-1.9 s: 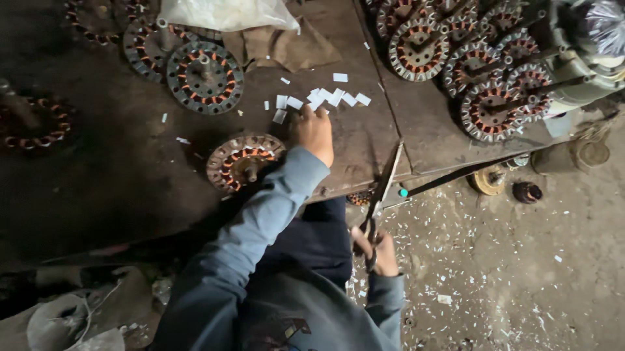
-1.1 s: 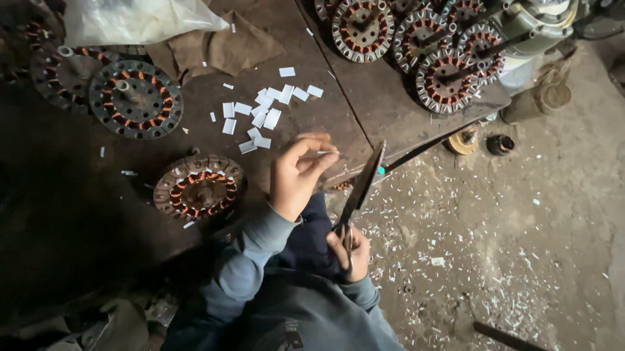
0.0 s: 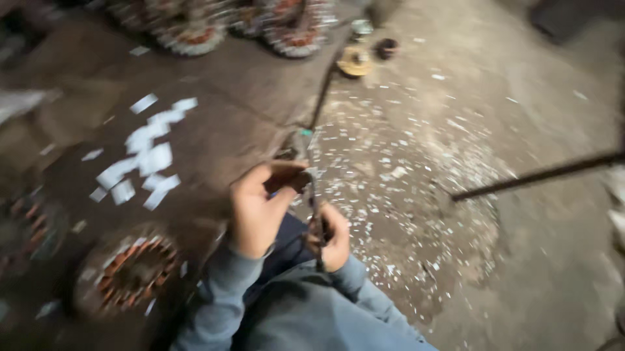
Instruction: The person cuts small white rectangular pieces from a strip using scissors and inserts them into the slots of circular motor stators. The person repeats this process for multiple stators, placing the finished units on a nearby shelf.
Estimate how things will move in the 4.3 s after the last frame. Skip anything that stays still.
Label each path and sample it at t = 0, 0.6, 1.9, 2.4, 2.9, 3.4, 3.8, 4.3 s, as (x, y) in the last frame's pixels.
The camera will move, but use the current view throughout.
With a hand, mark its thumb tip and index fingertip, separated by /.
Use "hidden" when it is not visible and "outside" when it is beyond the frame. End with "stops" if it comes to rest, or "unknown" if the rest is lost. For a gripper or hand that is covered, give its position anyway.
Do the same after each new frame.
large metal scissors: (313, 200) (278, 189) (256, 127) stops
brownish copper-wound stator with white inserts: (132, 271) (132, 271) (132, 271) (132, 271) (114, 268) (121, 266) (136, 260) (150, 262)
small white paper piece: (307, 173) hidden (223, 233) (184, 270) hidden hidden hidden hidden
left hand: (293, 186)/(299, 166) (253, 179)/(245, 166) (199, 249)/(195, 250) (166, 277)/(156, 287) (83, 276)/(69, 264) (94, 279)/(69, 265) (101, 271)/(79, 265) (112, 270)/(105, 260)
right hand: (305, 232)/(317, 227) (293, 237)/(305, 187) (219, 236)/(211, 234) (174, 285)/(156, 276) (112, 268)/(96, 257) (94, 275)/(84, 244) (112, 257)/(102, 242) (139, 265)/(122, 243)

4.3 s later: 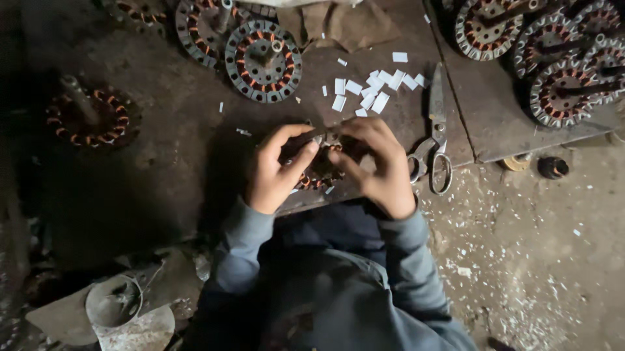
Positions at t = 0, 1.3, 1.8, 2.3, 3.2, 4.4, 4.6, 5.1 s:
large metal scissors: (436, 135) (455, 221) (426, 215) (430, 230) (445, 135) (419, 123) stops
brownish copper-wound stator with white inserts: (318, 159) (326, 160) (326, 160) (326, 160) (326, 160) (326, 160) (326, 160) (342, 173)
small white paper piece: hidden hidden (422, 180) (436, 203) (398, 184) (347, 196) (339, 185) hidden
left hand: (316, 145)/(313, 132) (432, 196)/(440, 149) (442, 188)/(450, 182) (454, 210)/(457, 205) (419, 205)/(423, 185) (339, 183)/(329, 183) (321, 170)/(322, 168) (329, 177)/(323, 148)
right hand: (334, 159)/(343, 134) (437, 257)/(437, 254) (420, 256)/(418, 231) (412, 257)/(424, 255) (433, 178)/(446, 164) (348, 193)/(347, 177) (336, 173)/(339, 163) (353, 173)/(359, 166)

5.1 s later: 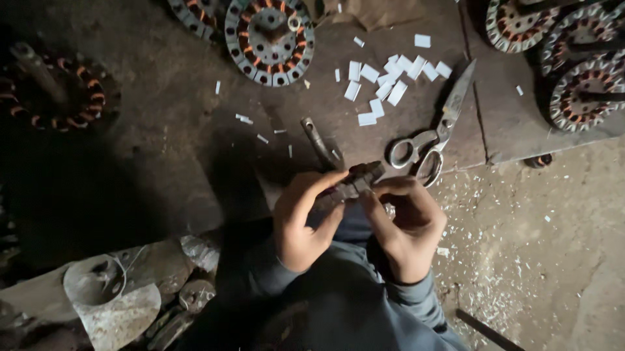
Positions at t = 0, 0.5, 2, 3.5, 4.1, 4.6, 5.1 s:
large metal scissors: (442, 132) (442, 132) (442, 132) (453, 159) (435, 234) (398, 222) (391, 211)
brownish copper-wound stator with white inserts: (350, 185) (355, 211) (358, 217) (329, 160) stops
small white paper piece: (366, 119) (366, 119) (366, 119) (366, 119) (384, 161) (400, 198) (398, 190)
left hand: (341, 201)/(339, 171) (362, 235)/(358, 201) (350, 243)/(355, 216) (387, 181)/(398, 140) (404, 211)/(412, 206) (409, 216)/(411, 205) (400, 202)/(400, 196)
right hand: (367, 196)/(375, 190) (376, 223)/(384, 200) (369, 227)/(383, 215) (423, 193)/(449, 190) (395, 256)/(398, 254) (369, 246)/(392, 219) (379, 237)/(382, 236)

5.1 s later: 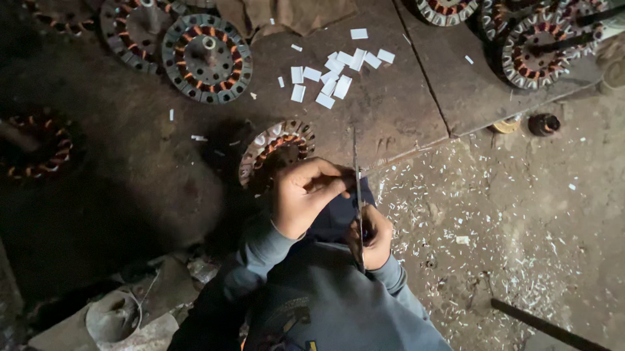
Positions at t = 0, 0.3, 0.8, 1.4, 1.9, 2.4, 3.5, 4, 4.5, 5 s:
large metal scissors: (358, 200) (357, 192) (419, 112) (415, 107) (415, 107) (415, 107) (415, 107) (416, 113) (415, 142) (422, 193)
brownish copper-wound stator with white inserts: (276, 156) (276, 156) (276, 156) (276, 156) (276, 156) (283, 174) (286, 198) (271, 165) (179, 108) (179, 108)
small white paper piece: (355, 177) (351, 173) (353, 180) (336, 183) (301, 182) hidden hidden hidden hidden hidden
left hand: (342, 183)/(342, 177) (345, 178)/(343, 170) (340, 183)/(342, 173) (326, 195)/(317, 198) (283, 182)/(275, 181) (270, 185)/(261, 163) (271, 205)/(258, 187) (262, 157)/(251, 141) (343, 129)/(340, 94) (356, 117)/(359, 96)
right hand: (355, 228)/(357, 225) (349, 225)/(353, 226) (395, 147)/(404, 138) (341, 188)/(339, 185) (301, 192)/(302, 183) (299, 174)/(302, 170) (293, 199)/(302, 182) (396, 144)/(405, 135) (397, 179)/(415, 165) (393, 218)/(397, 221)

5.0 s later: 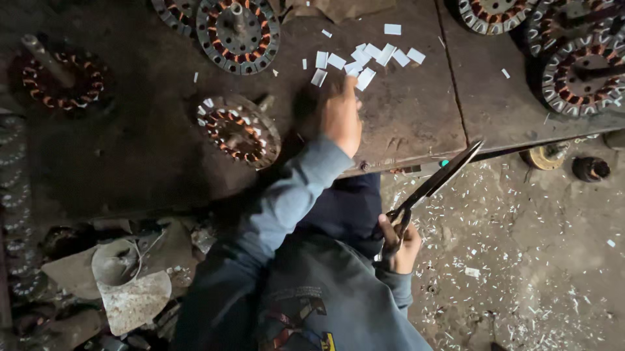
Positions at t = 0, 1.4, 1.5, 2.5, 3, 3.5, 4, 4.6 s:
large metal scissors: (415, 198) (390, 184) (422, 158) (392, 106) stops
brownish copper-wound stator with white inserts: (237, 132) (237, 132) (237, 132) (237, 132) (237, 132) (237, 132) (231, 117) (232, 138)
small white paper piece: hidden (355, 147) (351, 143) (284, 134) (260, 142) (242, 142) (249, 133) hidden
left hand: (353, 106)/(358, 86) (351, 154)/(353, 143) (348, 152)/(351, 137) (286, 138)/(287, 136) (274, 144)/(263, 148) (166, 114)/(135, 86) (229, 114)/(223, 81) (222, 142)/(214, 118)
right hand: (382, 220)/(386, 224) (362, 199)/(370, 203) (388, 179)/(391, 181) (304, 142)/(305, 134) (264, 151)/(267, 142) (259, 154)/(260, 144) (261, 144)/(267, 140) (255, 135)/(258, 134)

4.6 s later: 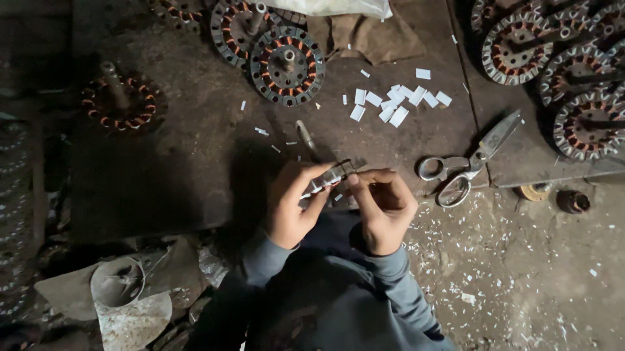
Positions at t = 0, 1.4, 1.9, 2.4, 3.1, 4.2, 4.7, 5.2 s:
large metal scissors: (476, 162) (476, 162) (476, 162) (476, 162) (476, 162) (479, 160) (480, 180) (464, 221)
brownish copper-wound stator with white inserts: (329, 179) (325, 198) (330, 205) (318, 198) (334, 170) (305, 164) stops
gray copper-wound stator: (287, 66) (287, 66) (287, 66) (287, 66) (252, 133) (241, 155) stops
left hand: (325, 184)/(329, 164) (332, 200)/(321, 182) (334, 205)/(325, 190) (287, 150)/(283, 138) (263, 133)/(257, 120) (402, 175)/(402, 149) (405, 167)/(392, 135) (397, 210)/(409, 170)
right hand: (356, 180)/(359, 180) (340, 201)/(347, 185) (345, 208)/(353, 193) (342, 203)/(350, 186) (366, 166)/(361, 153) (435, 176)/(456, 166) (439, 207)/(469, 199) (438, 233)/(447, 241)

